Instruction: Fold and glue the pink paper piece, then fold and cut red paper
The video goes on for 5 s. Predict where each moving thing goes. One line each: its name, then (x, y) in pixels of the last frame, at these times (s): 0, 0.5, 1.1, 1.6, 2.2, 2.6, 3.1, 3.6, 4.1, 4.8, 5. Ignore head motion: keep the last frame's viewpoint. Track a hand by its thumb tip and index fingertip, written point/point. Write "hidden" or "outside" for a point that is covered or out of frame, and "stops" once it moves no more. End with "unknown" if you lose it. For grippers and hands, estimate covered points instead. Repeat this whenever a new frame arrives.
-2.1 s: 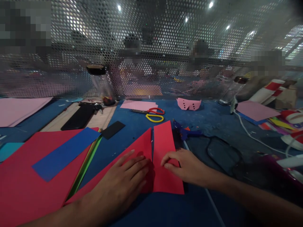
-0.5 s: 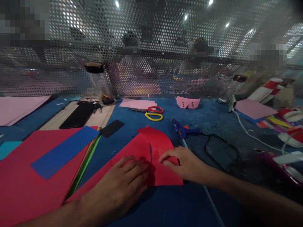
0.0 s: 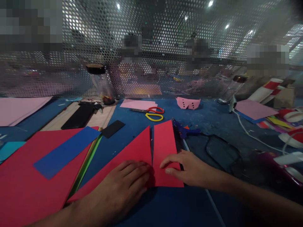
red folded paper triangle: (132, 158) (133, 158) (133, 158) (133, 159) (131, 158) (128, 158) (129, 163) (131, 168) stops
red rectangular paper strip: (166, 151) (166, 151) (166, 150) (166, 150) (168, 152) (160, 175) (162, 160) (137, 98) (137, 101) stops
left hand: (146, 187)/(153, 178) (142, 189)/(153, 181) (144, 189)/(154, 182) (141, 189)/(154, 183) (142, 192)/(153, 178) (142, 183)/(142, 176) (136, 169)/(139, 166) (137, 181)/(149, 165) (141, 183)/(150, 163) (143, 195)/(149, 163) (143, 193)/(149, 162)
right hand: (167, 170)/(160, 169) (169, 171)/(163, 173) (171, 173)/(162, 175) (173, 173)/(163, 176) (172, 175)/(163, 178) (168, 191)/(157, 191) (178, 134)/(173, 123) (158, 88)/(153, 86) unknown

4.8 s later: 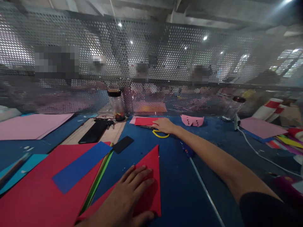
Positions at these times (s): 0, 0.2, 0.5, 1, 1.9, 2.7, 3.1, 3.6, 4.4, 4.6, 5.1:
red folded paper triangle: (142, 186) (142, 186) (142, 186) (144, 190) (149, 206) (153, 211) (154, 211) (156, 208) stops
left hand: (152, 219)/(157, 182) (153, 216)/(158, 180) (151, 208)/(153, 173) (142, 185)/(149, 167) (145, 179)/(141, 191) (146, 191)/(151, 190) (145, 192)/(151, 188) stops
right hand: (154, 127)/(153, 122) (151, 127)/(151, 123) (153, 138)/(149, 134) (158, 153)/(155, 153) (164, 151)/(162, 153) (151, 169)/(153, 166) (154, 164)/(154, 166) (158, 158)/(156, 157) (164, 149)/(161, 149) stops

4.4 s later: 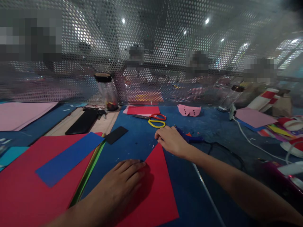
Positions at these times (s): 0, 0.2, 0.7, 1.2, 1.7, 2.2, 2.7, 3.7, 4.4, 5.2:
right hand: (160, 139)/(157, 139) (159, 139)/(157, 140) (158, 140)/(156, 139) (160, 137)/(157, 138) (147, 155)/(147, 155) (153, 148)/(150, 147) (157, 142)/(154, 142) (158, 141)/(159, 142) (155, 143)/(156, 143) (152, 145)/(156, 145)

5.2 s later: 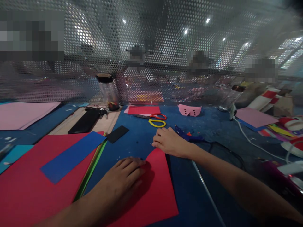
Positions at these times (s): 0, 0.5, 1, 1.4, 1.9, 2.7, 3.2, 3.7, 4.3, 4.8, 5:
red folded paper triangle: (151, 192) (152, 192) (152, 191) (151, 190) (150, 189) (150, 188) (151, 194) (152, 197) (155, 185) (168, 164) (174, 155)
left hand: (141, 179)/(150, 174) (141, 179)/(151, 175) (139, 176)/(147, 172) (138, 176)/(146, 172) (137, 176)/(146, 169) (140, 159)/(142, 164) (145, 161)/(142, 169) (147, 163)/(144, 168) (144, 165)/(141, 168) stops
right hand: (153, 144)/(156, 144) (158, 138)/(160, 141) (164, 140)/(163, 139) (162, 141)/(162, 140) (158, 150)/(159, 143) (157, 149)/(159, 148) (154, 153)/(157, 155) (154, 154)/(158, 158) (163, 140)/(167, 144) (175, 125)/(177, 130) (180, 121)/(181, 124)

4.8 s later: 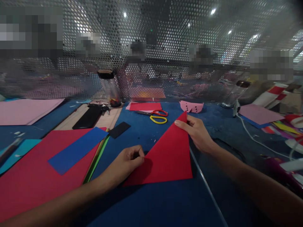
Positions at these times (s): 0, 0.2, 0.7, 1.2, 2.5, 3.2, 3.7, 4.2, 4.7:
red folded paper triangle: (168, 159) (174, 150) (181, 141) (185, 137) (196, 124) (168, 150) (153, 174) (155, 175) (155, 177)
left hand: (144, 159)/(141, 162) (144, 159)/(142, 162) (148, 159)/(143, 162) (148, 159)/(143, 160) (136, 136)/(136, 139) (140, 146)/(137, 154) (136, 163)/(129, 169) (133, 162)/(137, 161) (135, 177)/(142, 175)
right hand: (176, 121)/(178, 126) (180, 117)/(182, 120) (191, 108)/(191, 112) (197, 105)/(197, 108) (208, 99)/(207, 102) (187, 111)/(187, 106) (146, 154)/(143, 152) (148, 152)/(149, 154) (149, 153)/(147, 152)

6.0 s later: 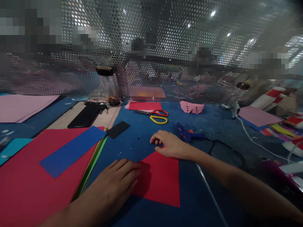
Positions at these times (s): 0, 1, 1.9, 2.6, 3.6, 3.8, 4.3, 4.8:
left hand: (135, 178)/(143, 177) (136, 157)/(149, 159) (125, 164)/(140, 166) (108, 175)/(125, 175) unknown

